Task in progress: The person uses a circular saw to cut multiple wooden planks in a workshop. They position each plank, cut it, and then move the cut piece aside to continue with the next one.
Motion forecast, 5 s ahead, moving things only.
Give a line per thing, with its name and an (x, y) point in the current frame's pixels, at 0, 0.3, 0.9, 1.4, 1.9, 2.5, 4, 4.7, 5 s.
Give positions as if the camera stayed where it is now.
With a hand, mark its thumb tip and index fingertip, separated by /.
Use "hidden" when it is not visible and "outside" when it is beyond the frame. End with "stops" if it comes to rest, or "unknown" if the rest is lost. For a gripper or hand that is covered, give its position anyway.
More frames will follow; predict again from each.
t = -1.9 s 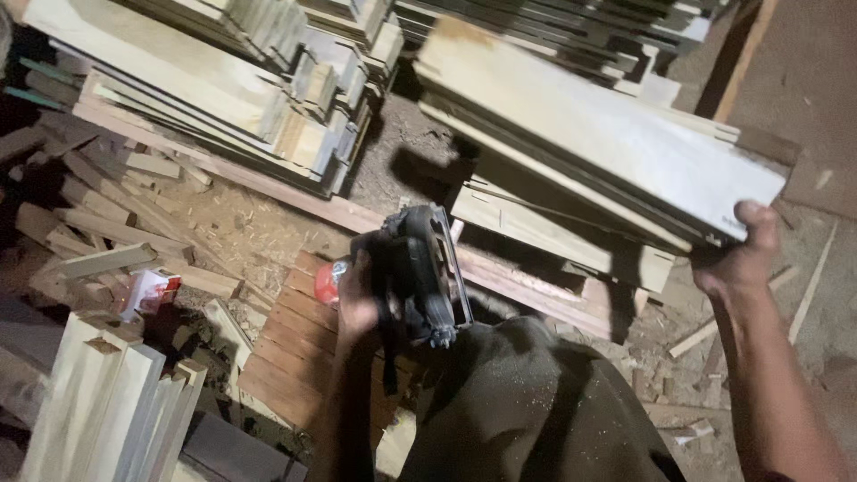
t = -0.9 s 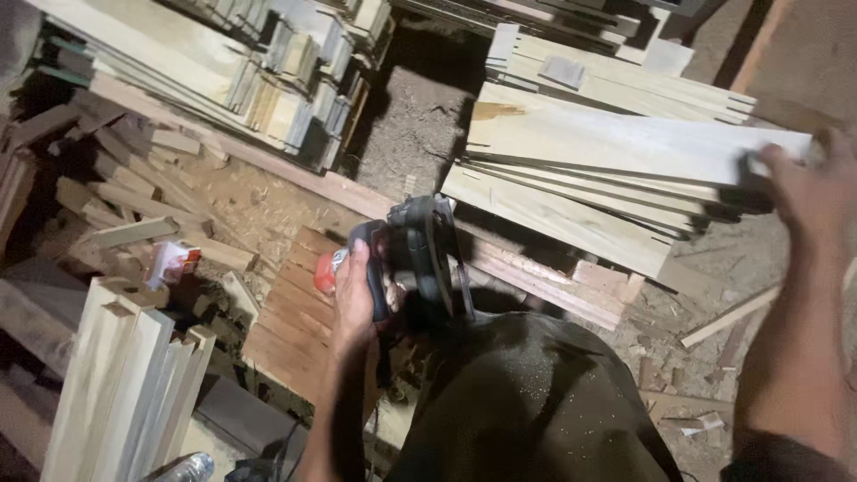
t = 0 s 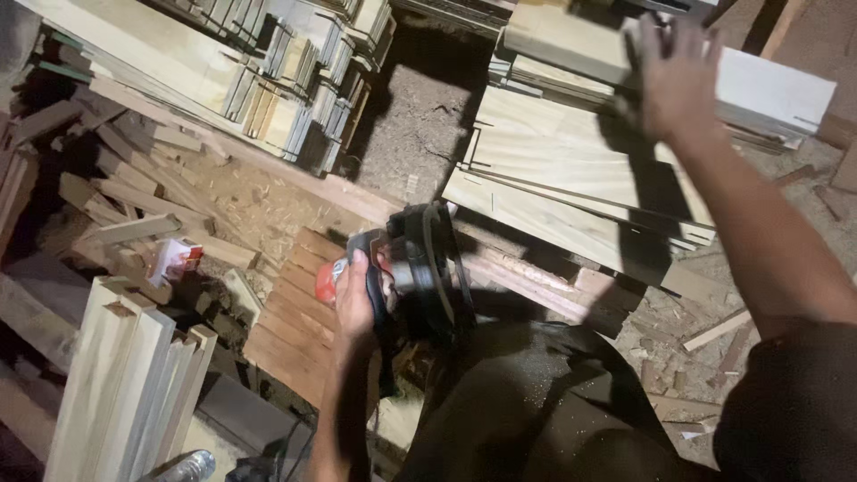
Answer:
red and black circular saw: (406, 274) (410, 266) (412, 276) (361, 282) (328, 274) (363, 264) (424, 205) stops
whitish slotted plank with a brown corner: (669, 62) (646, 85) stops
pale yellow slotted plank: (619, 155) (621, 170) (619, 177) (619, 177) (615, 176) (587, 178) (602, 177) stops
left hand: (355, 249)/(386, 263) (360, 244)/(388, 255) (350, 259)/(381, 266) (293, 275)/(322, 269) (267, 256)/(303, 252) (343, 268)/(339, 246) (403, 212)/(412, 199) (413, 222)/(409, 186) (415, 206)/(410, 175)
right hand: (608, 114)/(647, 31) (557, 203)/(569, 136) (527, 229)/(527, 204) (468, 220)/(495, 185) (515, 195)/(536, 153) (507, 195)/(532, 136) (491, 193)/(509, 146) stops

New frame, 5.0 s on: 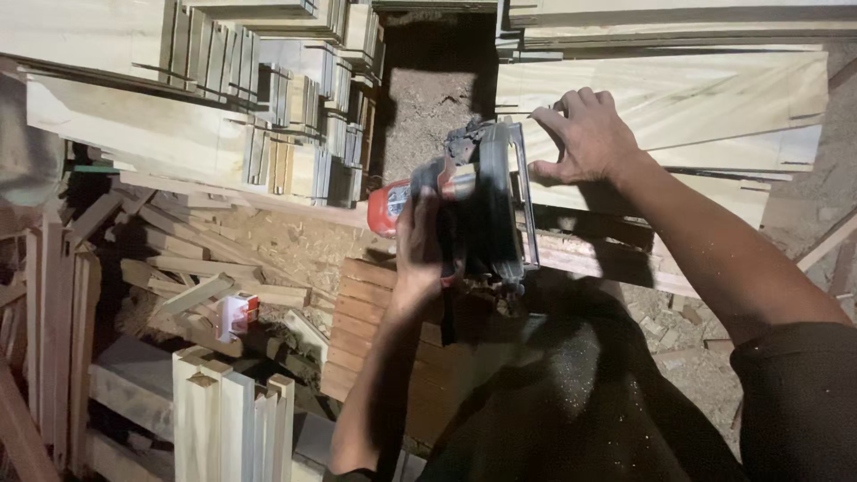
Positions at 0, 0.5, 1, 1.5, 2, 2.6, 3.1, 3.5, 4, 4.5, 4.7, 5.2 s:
red and black circular saw: (465, 208) (466, 202) (464, 199) (464, 191) (463, 182) (459, 170) (455, 160) (456, 145) (451, 114) (424, 227) (414, 258) (407, 285)
left hand: (454, 214)/(440, 183) (445, 205)/(437, 176) (440, 197)/(450, 195) (425, 183)/(447, 185) (423, 179)/(444, 186) (413, 156)/(442, 170) (409, 141)/(439, 138) (410, 117)/(441, 129) (400, 73)/(424, 103) (420, 223)/(412, 210) (417, 266)/(383, 237) (375, 274)/(392, 249)
right hand: (530, 172)/(538, 115) (531, 175)/(538, 117) (531, 176)/(539, 118) (531, 176)/(539, 119) (528, 179)/(537, 121) (527, 178)/(535, 123) (527, 178)/(535, 122) (527, 177)/(535, 123) (529, 176)/(534, 121) (537, 167)/(532, 112) (566, 183)/(557, 119) (575, 152)/(600, 98)

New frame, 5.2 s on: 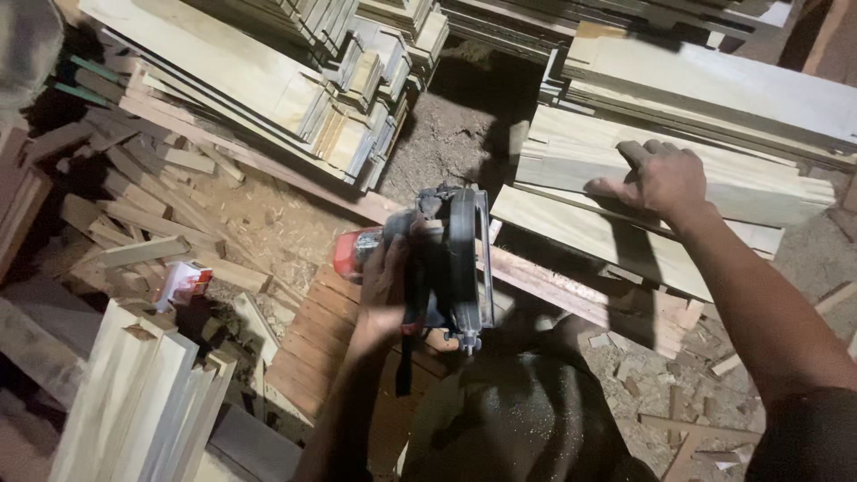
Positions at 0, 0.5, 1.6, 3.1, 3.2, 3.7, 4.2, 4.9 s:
red and black circular saw: (428, 262) (468, 250) (525, 200) (525, 188) (526, 186) (525, 179) (523, 172) (521, 161)
left hand: (402, 244)/(422, 226) (465, 258)/(461, 223) (489, 176)/(518, 190) (495, 157)/(510, 183) (495, 155)/(515, 175) (496, 149)/(505, 184) (489, 140)/(505, 165) (487, 126)/(501, 153)
right hand: (595, 189)/(622, 151) (580, 181)/(592, 150) (563, 201)/(577, 154) (561, 204)/(575, 159) stops

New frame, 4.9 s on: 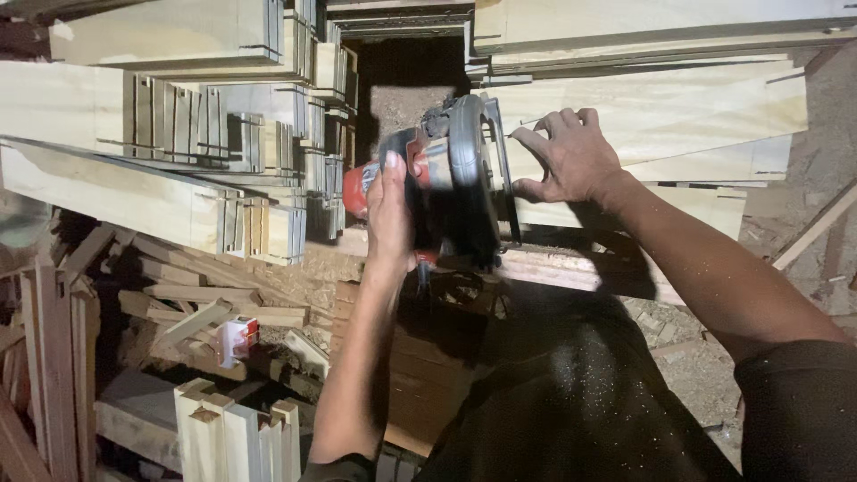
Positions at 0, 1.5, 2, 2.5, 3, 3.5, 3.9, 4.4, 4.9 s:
red and black circular saw: (441, 179) (400, 282) (380, 309) (390, 312) (405, 310) (394, 315) (390, 321) (395, 321) (411, 311)
pale yellow slotted plank: (640, 130) (643, 144) (631, 152) (622, 172) (666, 151) (650, 150) (659, 169) (605, 211) (717, 141)
small rectangular wood offcut: hidden (499, 176) (499, 176) (499, 176) (499, 176) (567, 83) (542, 84) stops
left hand: (389, 159)/(419, 176) (381, 276)/(371, 239) (343, 301)/(367, 277) (354, 298)/(380, 284) (365, 299)/(393, 279) (362, 306)/(391, 287) (354, 316)/(381, 286) (360, 309)/(388, 288) (371, 301)/(394, 285)
right hand: (518, 190)/(519, 136) (522, 169)/(504, 135) (541, 219)/(527, 148) (550, 194)/(562, 150) (524, 187)/(521, 117) (536, 101)/(583, 36) (594, 208)/(613, 135) (605, 248)/(613, 169) (761, 90)/(739, 98)

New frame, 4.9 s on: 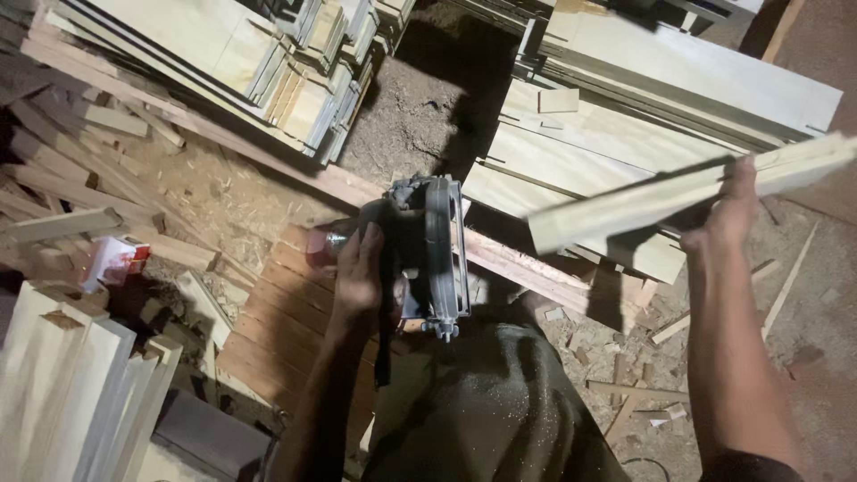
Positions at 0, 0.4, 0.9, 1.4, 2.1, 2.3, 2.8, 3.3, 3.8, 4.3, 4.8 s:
red and black circular saw: (404, 253) (415, 251) (457, 230) (497, 210) (524, 192) (523, 191) (525, 188) (535, 182) (525, 176) (522, 168) (522, 162)
pale yellow slotted plank: (694, 191) (668, 177) (657, 172) stops
left hand: (369, 229)/(393, 223) (402, 266)/(384, 230) (428, 223)/(438, 205) (467, 177)/(483, 194) (491, 162)/(506, 194) (489, 164)/(506, 179) (494, 158)/(498, 189) (507, 152)/(516, 181) (497, 147)/(507, 174) (494, 140)/(509, 155) (497, 127)/(510, 137)
right hand: (741, 159)/(715, 165) (623, 185)/(662, 163) (554, 185)/(578, 132) (549, 184)/(571, 133) (545, 186)/(566, 135) (547, 185)/(566, 135) (547, 186)/(565, 136) stops

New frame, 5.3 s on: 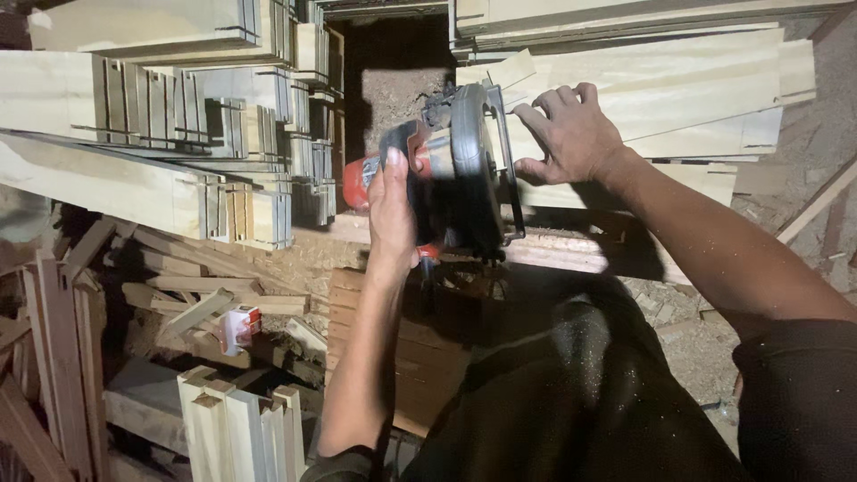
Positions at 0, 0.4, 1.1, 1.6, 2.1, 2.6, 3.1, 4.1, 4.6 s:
red and black circular saw: (442, 170) (438, 163) (436, 142) (431, 124) (396, 240) (378, 287) (390, 287) (462, 225) (462, 215)
pale yellow slotted plank: (643, 102) (641, 104) (640, 105) (645, 103) (631, 125) (633, 131) (641, 116) (657, 107) (658, 102)
left hand: (392, 152)/(427, 149) (388, 146)/(418, 147) (382, 117)/(413, 139) (382, 95)/(408, 125) (354, 225)/(381, 212) (342, 269)/(369, 255) (353, 270)/(379, 250) (419, 215)/(448, 215) (417, 215)/(447, 227)
right hand: (517, 168)/(522, 110) (517, 168)/(522, 111) (518, 167)/(522, 114) (519, 167)/(522, 109) (519, 169)/(508, 119) (562, 192)/(551, 130) (577, 136)/(587, 101) (527, 168)/(531, 106) (527, 169)/(528, 109)

